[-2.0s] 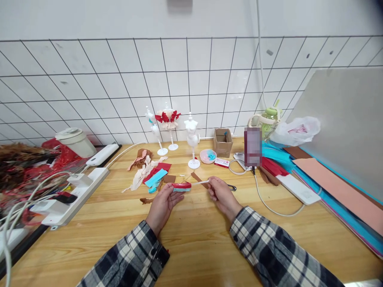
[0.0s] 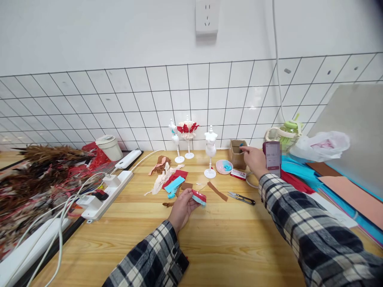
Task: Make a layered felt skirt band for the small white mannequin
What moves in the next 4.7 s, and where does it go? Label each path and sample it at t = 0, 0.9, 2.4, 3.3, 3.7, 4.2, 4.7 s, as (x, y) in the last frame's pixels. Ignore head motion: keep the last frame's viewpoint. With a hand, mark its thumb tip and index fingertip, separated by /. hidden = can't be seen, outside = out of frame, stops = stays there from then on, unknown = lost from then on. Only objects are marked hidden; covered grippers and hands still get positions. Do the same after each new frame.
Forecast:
red and blue layered felt band: (199, 198) (199, 197) (230, 215) (223, 218) stops
long brown felt strip: (217, 191) (217, 191) (219, 192) (217, 202) (215, 224) (219, 211) (220, 210)
left hand: (195, 193)/(193, 195) (195, 192)/(194, 194) (222, 239)/(224, 231) (202, 199)/(205, 189) (207, 205)/(223, 209) (210, 211)/(208, 215) (210, 208)/(207, 214)
right hand: (246, 152)/(241, 149) (232, 179)/(229, 171) (232, 202)/(228, 196) (220, 204)/(221, 204) (222, 224)/(218, 215) (228, 212)/(225, 205) (232, 212)/(228, 203)

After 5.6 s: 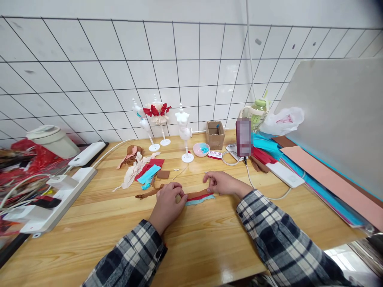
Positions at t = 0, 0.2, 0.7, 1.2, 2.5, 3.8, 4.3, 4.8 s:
red and blue layered felt band: (200, 199) (200, 199) (200, 199) (200, 199) (198, 199) (193, 199) (190, 206) (181, 203)
long brown felt strip: (198, 194) (197, 193) (198, 194) (198, 194) (196, 194) (190, 195) (185, 201) (177, 196)
black-handled thread snips: (220, 177) (220, 177) (220, 177) (220, 177) (220, 177) (220, 177) (220, 177) (210, 176)
left hand: (186, 196)/(184, 200) (186, 194)/(184, 199) (185, 196)/(182, 200) (184, 201)/(201, 195) (184, 193)/(190, 189) (190, 199)/(189, 203) (196, 204)/(194, 200) (186, 191)/(184, 195)
right hand: (209, 191)/(205, 184) (208, 191)/(206, 184) (208, 192)/(205, 184) (208, 193)/(206, 184) (209, 200)/(206, 190) (196, 193)/(194, 184) (192, 197)/(187, 185) (213, 177)/(216, 174)

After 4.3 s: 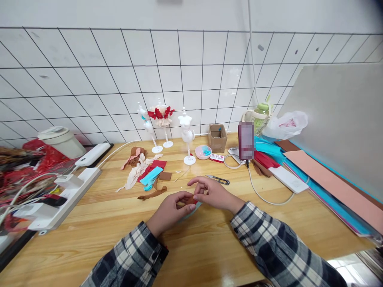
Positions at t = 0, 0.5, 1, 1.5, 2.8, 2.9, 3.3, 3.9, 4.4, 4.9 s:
red and blue layered felt band: (191, 209) (182, 205) (176, 197) (178, 203) stops
long brown felt strip: (186, 203) (179, 199) (173, 196) (175, 201) stops
black-handled thread snips: (220, 180) (212, 179) (193, 187) (188, 192) stops
left hand: (197, 207)/(196, 203) (187, 193)/(185, 197) (180, 187)/(179, 187) (184, 191)/(182, 192) (186, 194)/(185, 195) (186, 194)/(184, 195) (185, 193)/(185, 197) (186, 192)/(185, 195) stops
right hand: (193, 199)/(188, 187) (214, 180)/(218, 177) (195, 187)/(197, 192) (191, 194)/(194, 199) (190, 194)/(193, 200) (189, 194)/(193, 200) (190, 193)/(194, 200) stops

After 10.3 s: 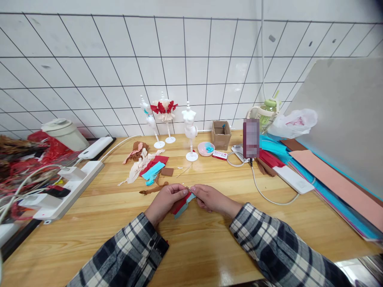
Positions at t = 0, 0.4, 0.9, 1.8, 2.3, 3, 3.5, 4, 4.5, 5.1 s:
red and blue layered felt band: (182, 204) (182, 204) (181, 204) (181, 202) (182, 200) (181, 196) (181, 196) (181, 197) (182, 199) (182, 200)
left hand: (191, 190)/(187, 196) (191, 191)/(186, 196) (189, 191)/(186, 196) (187, 189)/(186, 190) (186, 189)/(186, 190) (186, 186)/(186, 185) (186, 187)/(185, 186) (187, 187)/(187, 186) (188, 189)/(187, 187) (187, 188)/(186, 190)

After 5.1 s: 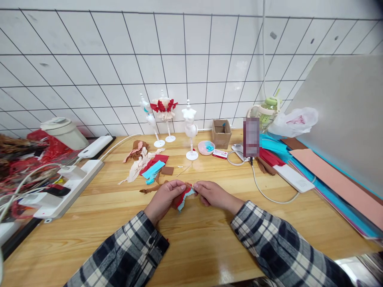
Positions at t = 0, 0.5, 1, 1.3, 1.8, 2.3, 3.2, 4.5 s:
red and blue layered felt band: (183, 199) (183, 200) (182, 199) (182, 200) (183, 197) (185, 182) (188, 196) (175, 182)
long brown felt strip: (178, 197) (178, 197) (178, 198) (178, 198) (178, 195) (181, 183) hidden hidden
black-handled thread snips: (197, 192) (193, 191) (192, 190) (192, 190) (194, 180) (196, 186) (200, 194) (190, 188)
left hand: (188, 187)/(186, 189) (188, 187)/(186, 191) (188, 187)/(185, 192) (188, 187)/(186, 191) (186, 186)/(186, 181) (182, 181)/(178, 176) (191, 199)/(191, 198) (182, 182)/(180, 188)
right hand: (193, 184)/(196, 196) (190, 186)/(195, 196) (189, 186)/(196, 196) (190, 186)/(196, 197) (195, 180)/(196, 185) (182, 193)/(187, 189) (190, 203)/(191, 190) (190, 192)/(192, 197)

